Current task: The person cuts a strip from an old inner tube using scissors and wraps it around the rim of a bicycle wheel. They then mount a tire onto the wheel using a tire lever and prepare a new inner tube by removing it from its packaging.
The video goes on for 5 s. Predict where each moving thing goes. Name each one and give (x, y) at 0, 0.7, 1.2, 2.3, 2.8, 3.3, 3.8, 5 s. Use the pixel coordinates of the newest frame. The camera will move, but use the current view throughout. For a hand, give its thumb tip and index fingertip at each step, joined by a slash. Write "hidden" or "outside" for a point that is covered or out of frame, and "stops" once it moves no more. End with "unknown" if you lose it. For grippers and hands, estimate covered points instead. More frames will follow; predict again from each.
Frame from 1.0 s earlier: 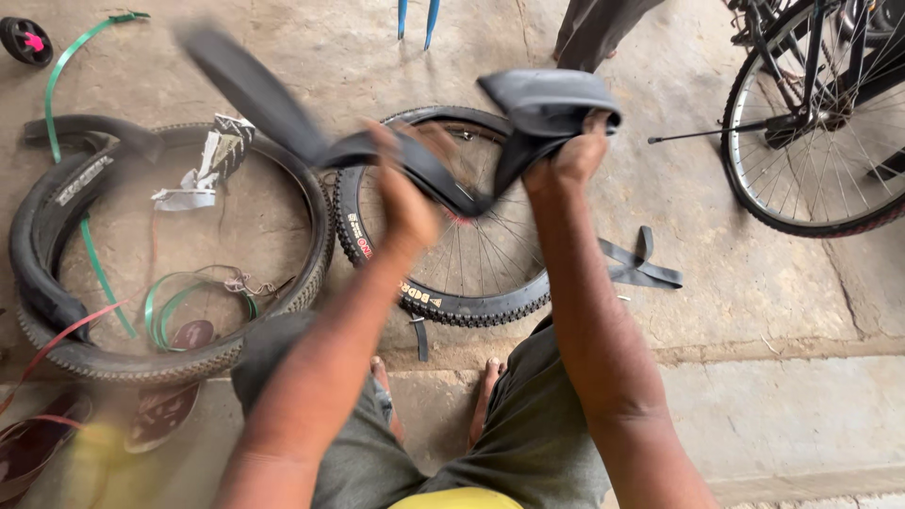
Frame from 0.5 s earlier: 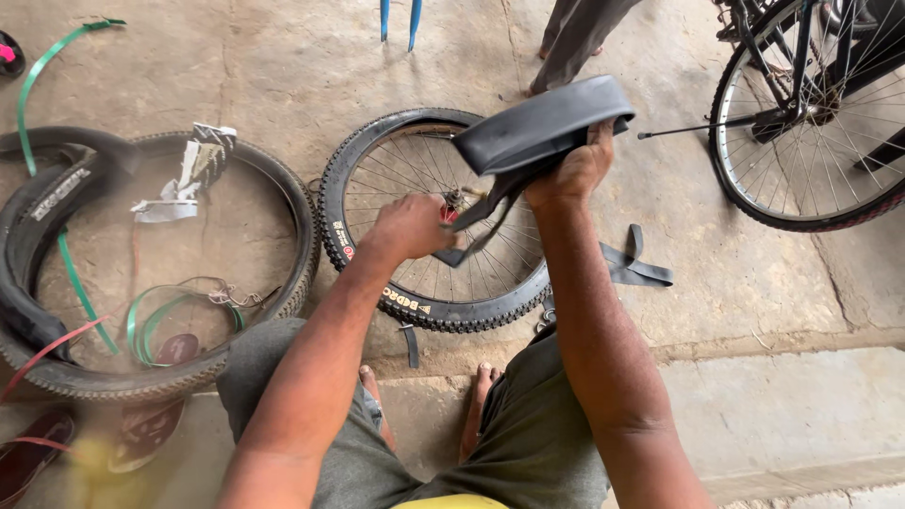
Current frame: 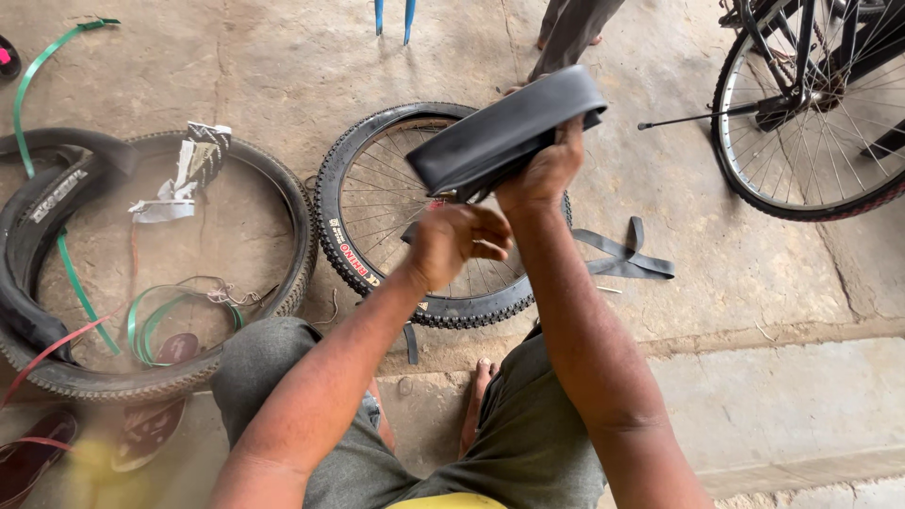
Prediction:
black rubber inner tube: (506, 139) (486, 181) (498, 208) (426, 243) (434, 247) (441, 237) (447, 243) (437, 242)
left hand: (476, 212)/(506, 234) (444, 205)/(452, 223) (453, 216)/(479, 249) (440, 188)/(466, 189) (458, 203)/(476, 197) (477, 216)/(447, 246) (478, 216)/(468, 229) (460, 199)/(454, 224)
right hand: (583, 108)/(544, 83) (555, 141)/(513, 116) (568, 175)/(531, 148) (450, 238)/(452, 230) (460, 254)/(465, 241) (462, 241)/(464, 240) (451, 266)/(461, 254) (445, 258)/(446, 233)

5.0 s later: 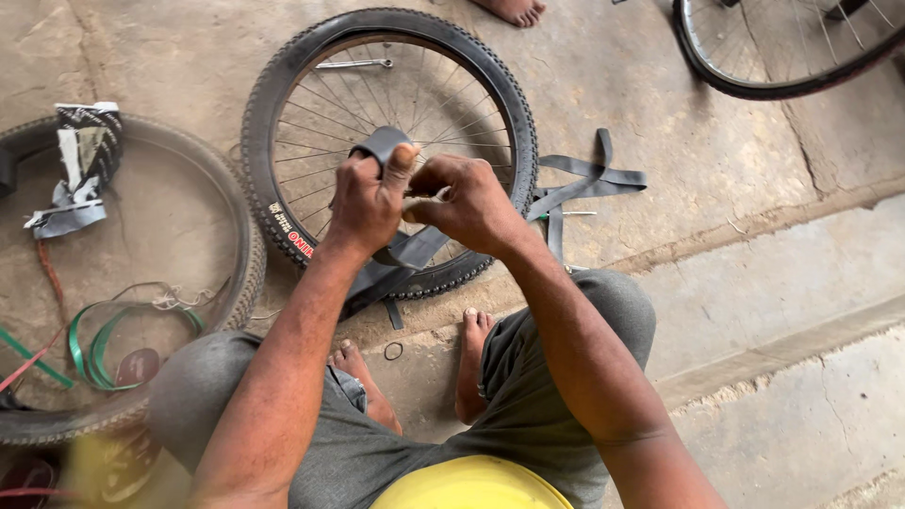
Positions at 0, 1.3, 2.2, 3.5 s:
left hand: (409, 154)/(409, 180) (411, 160)/(406, 196) (379, 154)/(411, 159) (399, 169)/(414, 162)
right hand: (405, 221)/(402, 192) (418, 209)/(420, 200) (405, 199)/(403, 199) (408, 191)/(417, 208)

